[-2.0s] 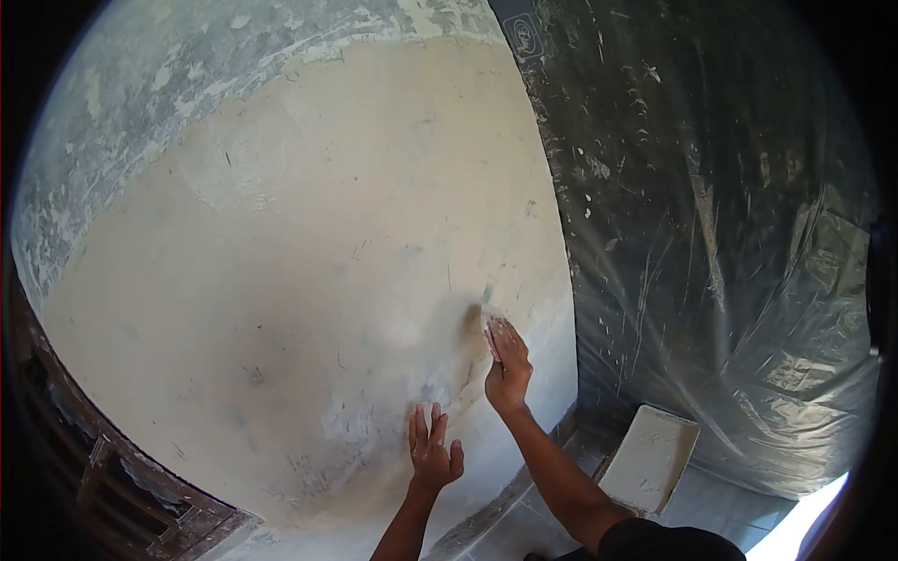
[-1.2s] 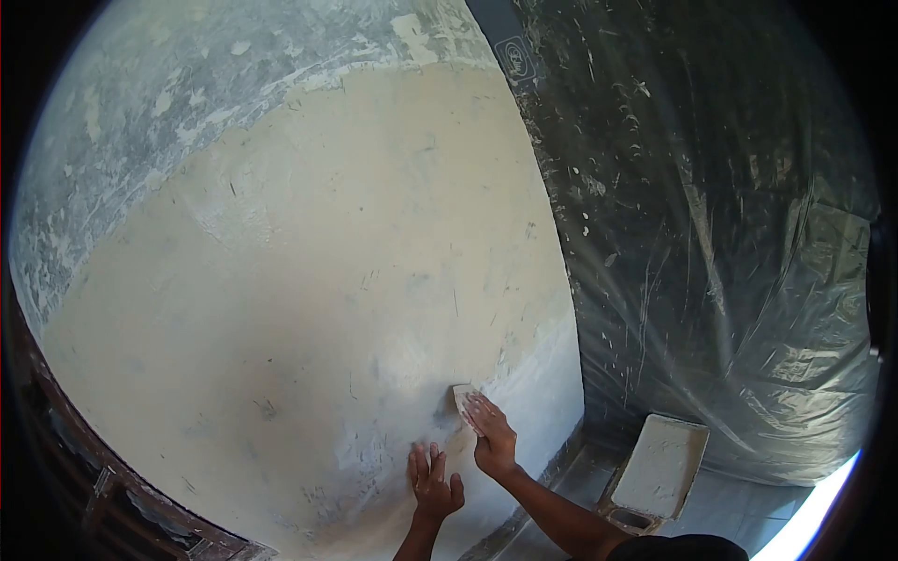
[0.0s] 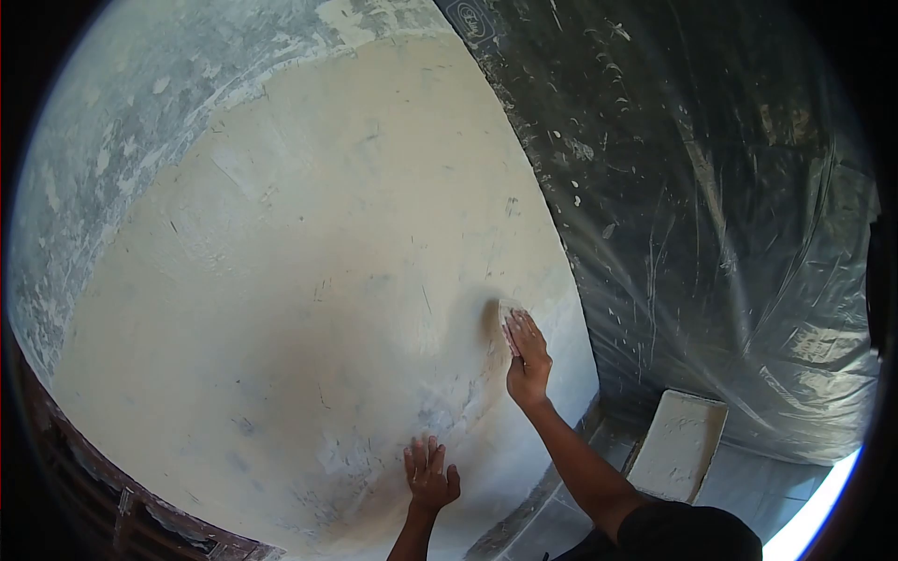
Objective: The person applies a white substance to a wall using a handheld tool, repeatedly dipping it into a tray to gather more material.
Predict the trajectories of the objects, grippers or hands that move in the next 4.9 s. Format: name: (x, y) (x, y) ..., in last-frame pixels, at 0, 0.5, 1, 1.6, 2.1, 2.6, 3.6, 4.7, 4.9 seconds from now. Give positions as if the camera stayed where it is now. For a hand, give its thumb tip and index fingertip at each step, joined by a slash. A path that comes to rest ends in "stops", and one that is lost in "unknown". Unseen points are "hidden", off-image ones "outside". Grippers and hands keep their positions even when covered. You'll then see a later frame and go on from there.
plaster-coated handheld scraper: (509, 323) (498, 342) (465, 421) (481, 411) (472, 427) (469, 423) (509, 353) (504, 332) (456, 446)
left hand: (452, 466)/(439, 447) (450, 475)/(437, 455) (449, 475)/(435, 454) (443, 472)/(430, 454) (443, 473)/(432, 454) (443, 471)/(431, 452) (444, 467)/(430, 451) (422, 503)/(416, 482) (423, 504)/(417, 483)
right hand: (518, 349)/(506, 321) (510, 366)/(500, 342) (483, 442)/(469, 429) (490, 432)/(482, 413) (483, 446)/(473, 430) (482, 435)/(470, 417) (503, 370)/(507, 348) (506, 351)/(507, 326) (457, 465)/(452, 449)

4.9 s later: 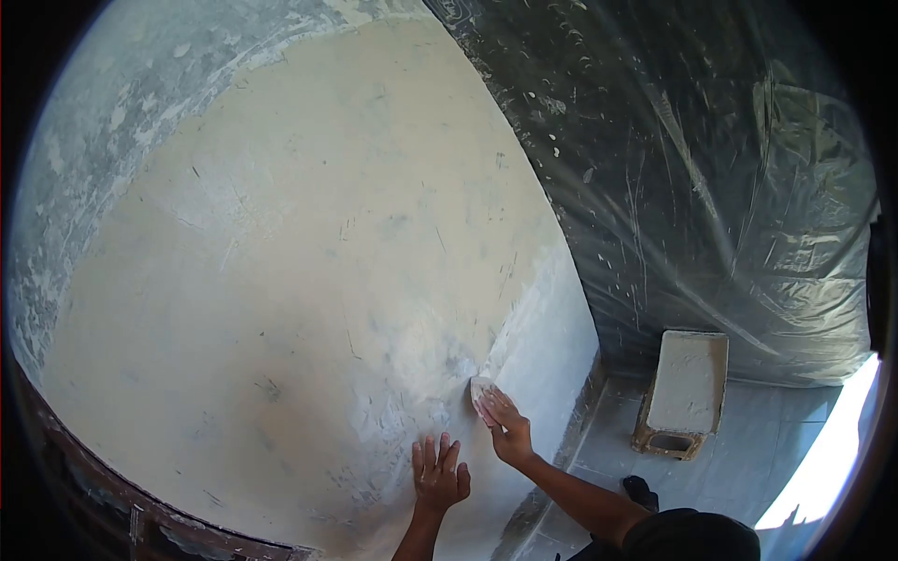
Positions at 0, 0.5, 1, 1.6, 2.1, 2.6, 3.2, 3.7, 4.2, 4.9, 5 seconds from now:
plaster-coated handheld scraper: (484, 397) (502, 309) (521, 254) (520, 253) (535, 232) (521, 341) (529, 444) (675, 420) (719, 417) (703, 418) (702, 419)
left hand: (462, 465)/(453, 443) (464, 464)/(454, 443) (474, 452)/(465, 431) (474, 438)/(465, 419) (468, 442)/(458, 424) (461, 462)/(450, 441) (479, 491)/(460, 470) (621, 447)/(615, 426) (673, 446)/(670, 447) (678, 427)/(687, 434) (678, 428)/(686, 434)
right hand: (489, 418)/(482, 400) (516, 332)/(506, 311) (538, 273)/(525, 253) (536, 276)/(522, 253) (546, 250)/(535, 222) (533, 359)/(521, 335) (538, 457)/(528, 443) (682, 419)/(676, 408) (724, 416)/(724, 413) (711, 416)/(705, 412) (711, 417)/(706, 413)

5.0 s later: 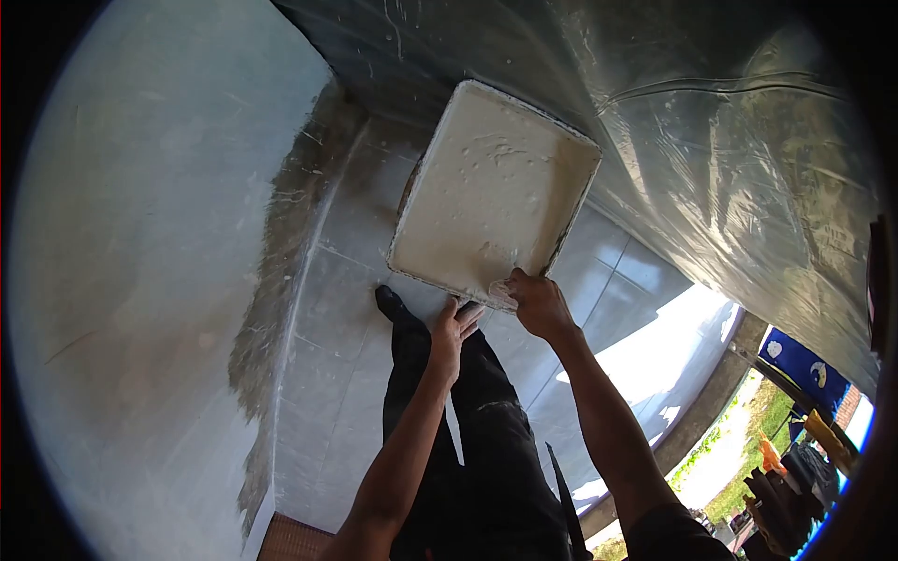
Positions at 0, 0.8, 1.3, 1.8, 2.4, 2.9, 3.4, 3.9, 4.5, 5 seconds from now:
plaster-coated handheld scraper: (504, 292) (486, 290) (467, 279) (491, 280) (483, 284) (515, 286) (500, 290) (474, 281) (491, 281) (493, 271)
right hand: (522, 296)/(513, 282) (505, 293)/(496, 280) (484, 283)/(475, 265) (506, 273)/(502, 259) (499, 283)/(488, 268) (522, 279)/(524, 263) (515, 287)/(512, 270) (487, 276)/(485, 262) (511, 274)/(501, 258) (508, 265)/(497, 249)

